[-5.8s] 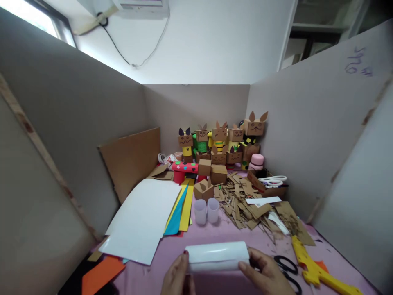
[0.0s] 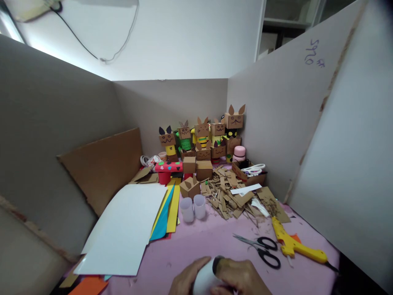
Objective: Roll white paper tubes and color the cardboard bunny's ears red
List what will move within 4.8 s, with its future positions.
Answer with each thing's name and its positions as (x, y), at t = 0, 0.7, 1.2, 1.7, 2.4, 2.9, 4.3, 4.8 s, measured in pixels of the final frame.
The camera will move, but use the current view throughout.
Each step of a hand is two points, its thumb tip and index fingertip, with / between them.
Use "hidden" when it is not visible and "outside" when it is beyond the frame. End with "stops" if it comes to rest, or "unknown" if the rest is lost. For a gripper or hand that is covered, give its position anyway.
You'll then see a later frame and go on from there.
long white paper tube: (208, 277) (205, 260) (208, 277) (200, 272) (192, 243) (188, 200) (190, 216) (195, 226)
right hand: (209, 291)/outside (229, 275)/(221, 287) (231, 267)/(230, 277) (219, 279)/(225, 283) unknown

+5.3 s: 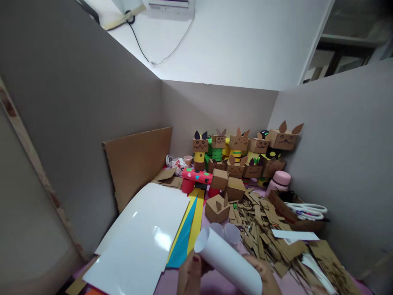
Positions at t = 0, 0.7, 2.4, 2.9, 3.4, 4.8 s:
long white paper tube: (228, 261) (240, 264) (238, 270) outside outside outside
left hand: (198, 247)/(208, 247) (216, 262)/(216, 261) unknown
right hand: (241, 276)/(238, 276) (262, 272)/(260, 268) (270, 266)/(267, 274) outside outside outside

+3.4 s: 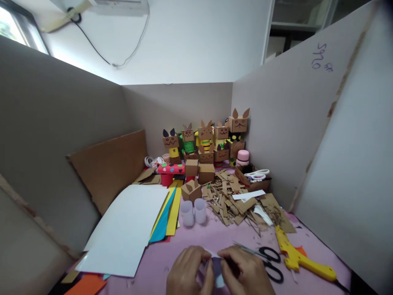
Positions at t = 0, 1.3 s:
left hand: (205, 258)/(209, 263) (213, 276)/(211, 290)
right hand: (222, 262)/(214, 263) (222, 271)/(217, 286)

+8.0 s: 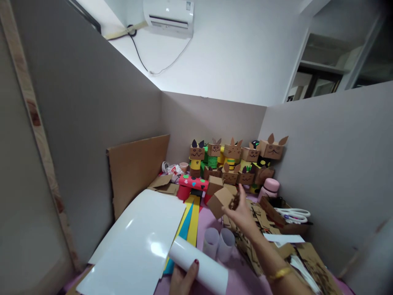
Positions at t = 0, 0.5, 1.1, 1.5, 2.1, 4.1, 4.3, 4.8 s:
long white paper tube: (199, 265) (212, 278) outside (219, 287) (231, 235) outside (280, 289) (292, 276)
cardboard bunny head: (231, 244) outside outside outside (280, 242) hidden hidden hidden
short white paper tube: (211, 243) (211, 243) (211, 243) (211, 243) (211, 243) (211, 243) (213, 243) outside
left hand: (195, 256)/(187, 252) (211, 268)/(200, 257) (218, 283)/(205, 278) (221, 275)/(213, 276) (233, 230)/(232, 230) outside/(241, 283) (224, 260)/(222, 241) outside

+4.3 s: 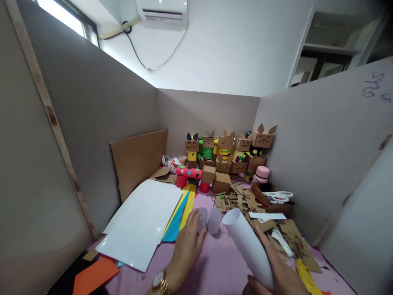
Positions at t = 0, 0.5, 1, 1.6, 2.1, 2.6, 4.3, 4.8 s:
long white paper tube: (249, 248) (258, 238) (259, 241) (230, 252) (206, 283) (205, 278) (192, 283) (191, 283)
cardboard bunny head: (248, 290) (248, 290) (248, 290) (248, 290) (248, 290) outside hidden hidden
short white paper tube: (201, 220) (157, 277) (152, 293) stops
short white paper tube: (214, 220) (214, 220) (218, 218) (230, 287) outside stops
left hand: (207, 229)/(206, 216) (158, 275)/(158, 291) (221, 234)/(228, 220) outside (189, 281)/(203, 264) (181, 281)/(203, 260) (169, 263)/(170, 240) (160, 253)/(163, 243)
right hand: (255, 275)/(254, 225) (260, 263)/(264, 219) (267, 270)/(258, 231) (250, 288)/(235, 243) outside/(228, 258) outside/(278, 267) unknown

